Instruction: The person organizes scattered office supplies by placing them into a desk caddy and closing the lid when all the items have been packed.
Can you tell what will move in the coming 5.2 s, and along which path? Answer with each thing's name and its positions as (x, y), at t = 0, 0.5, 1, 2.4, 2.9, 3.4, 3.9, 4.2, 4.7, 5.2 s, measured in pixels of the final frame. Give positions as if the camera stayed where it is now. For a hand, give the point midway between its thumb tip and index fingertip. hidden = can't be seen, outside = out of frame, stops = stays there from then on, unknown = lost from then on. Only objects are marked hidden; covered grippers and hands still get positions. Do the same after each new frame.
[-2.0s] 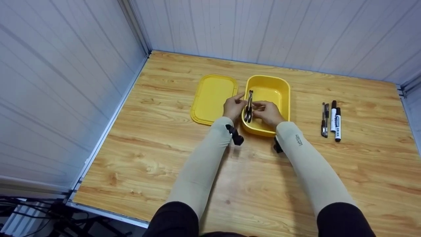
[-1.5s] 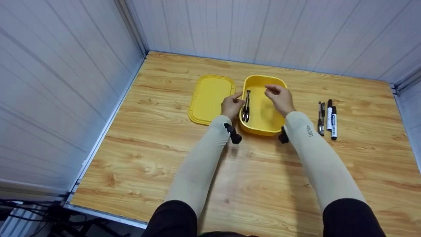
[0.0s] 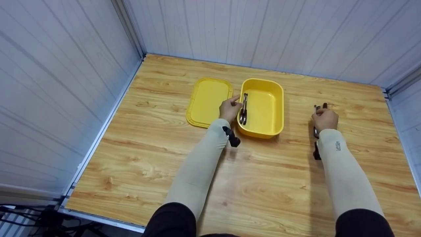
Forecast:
clear gel pen with black cap: (315, 121) (314, 120) (312, 119) (311, 117) (308, 114) (305, 109) (305, 108) (304, 106) (301, 106) (297, 106)
right hand: (313, 113) (311, 115) (310, 114) (307, 112) (306, 106) (305, 101) (303, 99) (302, 99) (299, 98) (295, 99)

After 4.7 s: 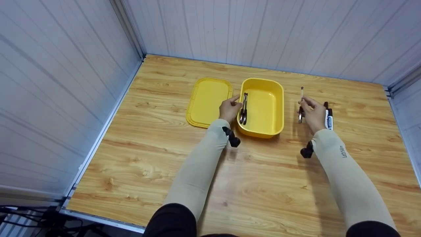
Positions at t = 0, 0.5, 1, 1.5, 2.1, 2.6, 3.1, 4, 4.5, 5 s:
clear gel pen with black cap: (301, 105) (297, 105) (292, 105) (286, 105) (280, 105) (274, 104) (268, 103) (260, 103) (258, 103) (254, 105)
right hand: (300, 98) (295, 98) (290, 98) (284, 97) (279, 98) (272, 96) (266, 95) (258, 95) (255, 98) (251, 102)

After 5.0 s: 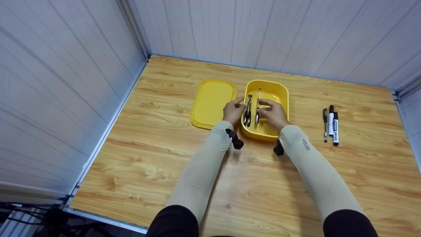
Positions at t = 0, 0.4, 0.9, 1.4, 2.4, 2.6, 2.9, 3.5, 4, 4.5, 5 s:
right hand: (255, 104) (253, 106) (251, 110) (251, 109) (250, 110) (251, 110) (252, 108) (275, 88) (324, 92) (326, 111) (320, 117)

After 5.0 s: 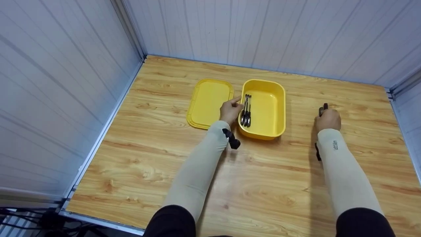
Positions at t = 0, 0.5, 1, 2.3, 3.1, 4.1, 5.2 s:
dark gel pen with black cap: (321, 121) (318, 121) (317, 121) (310, 112) (304, 109) (293, 109) (283, 108)
right hand: (316, 116) (314, 116) (315, 114) (310, 104) (305, 100) (294, 99) (283, 99)

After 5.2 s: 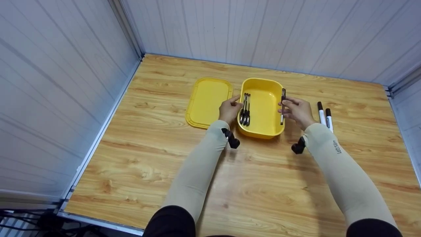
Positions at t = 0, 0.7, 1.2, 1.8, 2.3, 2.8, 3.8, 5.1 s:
dark gel pen with black cap: (282, 107) (273, 105) (269, 104) (261, 104) (257, 107) (254, 109) stops
right hand: (282, 98) (272, 96) (269, 96) (261, 96) (257, 100) (253, 103) (250, 107) (313, 89)

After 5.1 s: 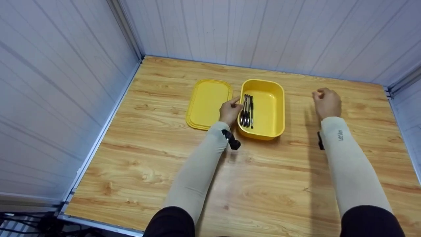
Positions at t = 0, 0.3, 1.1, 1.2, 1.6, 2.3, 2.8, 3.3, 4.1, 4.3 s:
white marker with black cap: (322, 118) (322, 118) (321, 117) (321, 117) (320, 118) (315, 109) (308, 106) (304, 104) (292, 102) (289, 102)
right hand: (313, 89) (323, 103) (318, 117) (318, 117) (318, 116) (313, 104) (309, 101) (304, 99) (292, 97) (289, 97)

